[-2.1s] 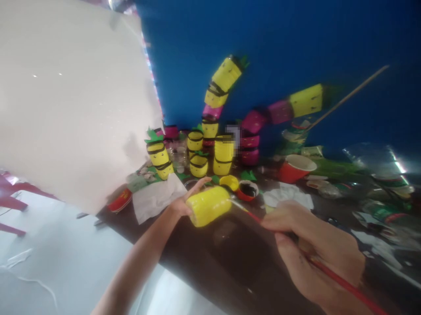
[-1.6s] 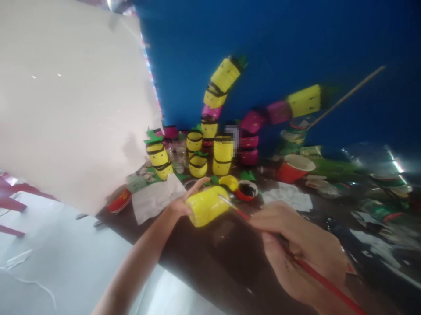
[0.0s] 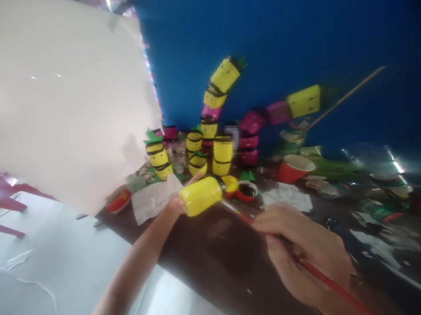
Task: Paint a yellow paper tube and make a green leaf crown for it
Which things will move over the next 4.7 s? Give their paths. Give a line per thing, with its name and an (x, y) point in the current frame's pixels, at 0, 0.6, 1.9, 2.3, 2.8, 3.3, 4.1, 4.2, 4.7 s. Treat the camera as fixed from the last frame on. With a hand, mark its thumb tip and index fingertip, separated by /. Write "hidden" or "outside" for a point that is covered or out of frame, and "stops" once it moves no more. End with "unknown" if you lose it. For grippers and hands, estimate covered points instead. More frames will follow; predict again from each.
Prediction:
yellow paper tube with black rim: (201, 196) (193, 186) (191, 183) (189, 180) (188, 179) (204, 186) (216, 192) stops
red-handled paintbrush: (295, 257) (256, 247) (253, 256) (243, 254) (240, 256) (338, 211) (329, 225) (330, 224) (356, 232)
left hand: (184, 201)/(202, 176) (173, 190)/(196, 178) (169, 187)/(196, 169) (168, 186)/(197, 169) (167, 186)/(195, 168) (205, 205)/(193, 172) (216, 210)/(212, 199) (220, 216)/(205, 194) (220, 216)/(198, 182)
right hand: (268, 229)/(257, 233) (239, 223)/(227, 216) (238, 229)/(226, 228) (227, 231)/(214, 223) (225, 234)/(211, 229) (404, 241)/(366, 218) (291, 193)/(273, 189) (291, 192)/(272, 189) (311, 197)/(289, 194)

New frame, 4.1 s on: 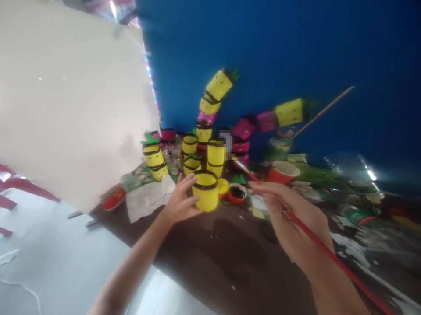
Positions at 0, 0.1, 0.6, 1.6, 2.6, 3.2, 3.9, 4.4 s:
yellow paper tube with black rim: (206, 192) (207, 194) (205, 194) (147, 131) (148, 136) (148, 135) (160, 134) (160, 134)
red-handled paintbrush: (293, 219) (293, 218) (309, 223) (326, 239) (320, 240) (319, 240) (323, 236) (337, 222)
left hand: (205, 209)/(201, 198) (209, 214)/(194, 192) (209, 214)/(190, 182) (158, 150)/(142, 117) (161, 155)/(151, 126) (162, 157)/(152, 126) (156, 148)/(131, 120) (128, 132)/(132, 124)
right hand: (265, 192)/(252, 189) (265, 191)/(251, 188) (279, 195)/(263, 192) (290, 203)/(276, 199) (284, 205)/(270, 200) (284, 204)/(271, 198) (293, 205)/(278, 199) (314, 203)/(285, 200)

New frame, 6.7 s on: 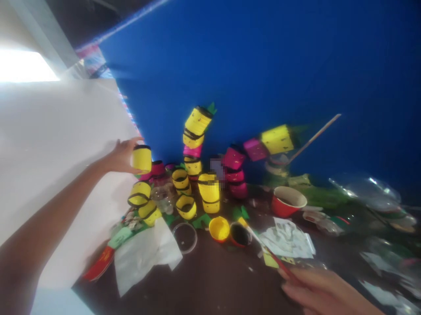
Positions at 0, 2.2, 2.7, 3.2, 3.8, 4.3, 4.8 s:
yellow paper tube with black rim: (142, 158) (154, 187) stops
red-handled paintbrush: hidden hidden outside outside outside outside (336, 210)

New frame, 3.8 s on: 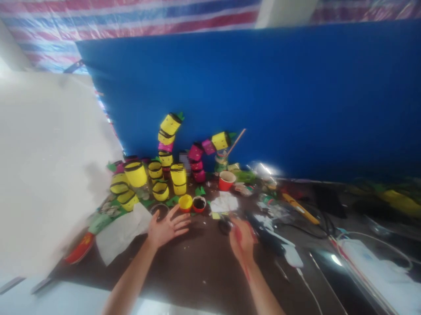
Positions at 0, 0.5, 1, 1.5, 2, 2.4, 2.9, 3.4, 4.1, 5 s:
red-handled paintbrush: (241, 248) (249, 233) (244, 178) (236, 164) (235, 164) (236, 164) (233, 166) (237, 166) (240, 164) (245, 164)
left hand: (160, 211)/(179, 204) (159, 210)/(178, 204) (158, 210)/(177, 204) (159, 210)/(178, 204) (162, 212)/(178, 203) (163, 212)/(178, 203) (162, 211)/(178, 203) (162, 210)/(178, 202) (166, 214)/(186, 213) (164, 212)/(183, 209)
right hand: (234, 228)/(231, 222) (241, 219)/(240, 213) (237, 175)/(237, 179) (233, 163)/(234, 162) (230, 164)/(231, 162) (230, 165)/(232, 164) (231, 164)/(231, 163) (233, 163)/(234, 161) (236, 161)/(238, 169) (240, 161)/(242, 169)

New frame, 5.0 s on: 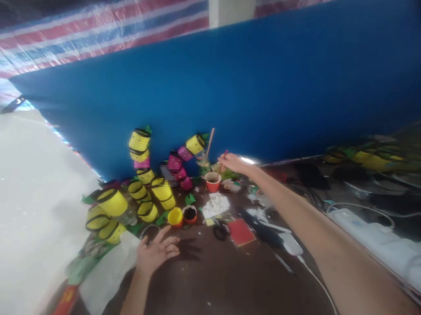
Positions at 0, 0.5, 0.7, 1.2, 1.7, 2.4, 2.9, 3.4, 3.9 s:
red-handled paintbrush: (222, 163) (222, 163) (221, 163) (219, 166) (217, 162) (247, 166) (237, 188) (236, 190) (228, 211)
right hand: (216, 160)/(221, 168) (218, 159)/(222, 167) (217, 159)/(221, 167) (213, 162)/(216, 167) (209, 166)/(211, 166) (240, 163)/(237, 169) (231, 189)/(234, 199) (233, 196)/(229, 199) (222, 205)/(222, 214)

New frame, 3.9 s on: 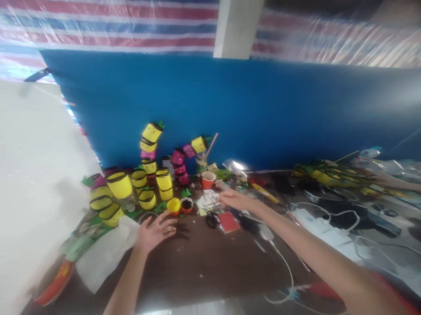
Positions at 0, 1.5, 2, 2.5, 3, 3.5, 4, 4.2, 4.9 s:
red-handled paintbrush: (227, 199) (277, 237) (287, 237) (292, 238) (283, 239) (281, 232) (291, 237) (295, 246) (294, 243)
red paper cup of rinse water: (208, 180) (209, 179) (209, 179) (217, 187) (217, 201) (214, 202) (205, 184) (209, 179) (212, 178)
left hand: (154, 215)/(171, 211) (214, 184)/(198, 172) (214, 182)/(200, 171) (221, 191)/(206, 173) (220, 205)/(205, 183) (217, 207)/(200, 186) (211, 190)/(194, 174) (215, 184)/(199, 170) (216, 183)/(205, 170)
right hand: (222, 193)/(222, 201) (280, 238)/(271, 234) (296, 241)/(286, 236) (301, 242)/(291, 240) (277, 239)/(269, 234) (282, 234)/(274, 230) (297, 242)/(285, 236) (297, 249)/(290, 244) (302, 250)/(294, 246)

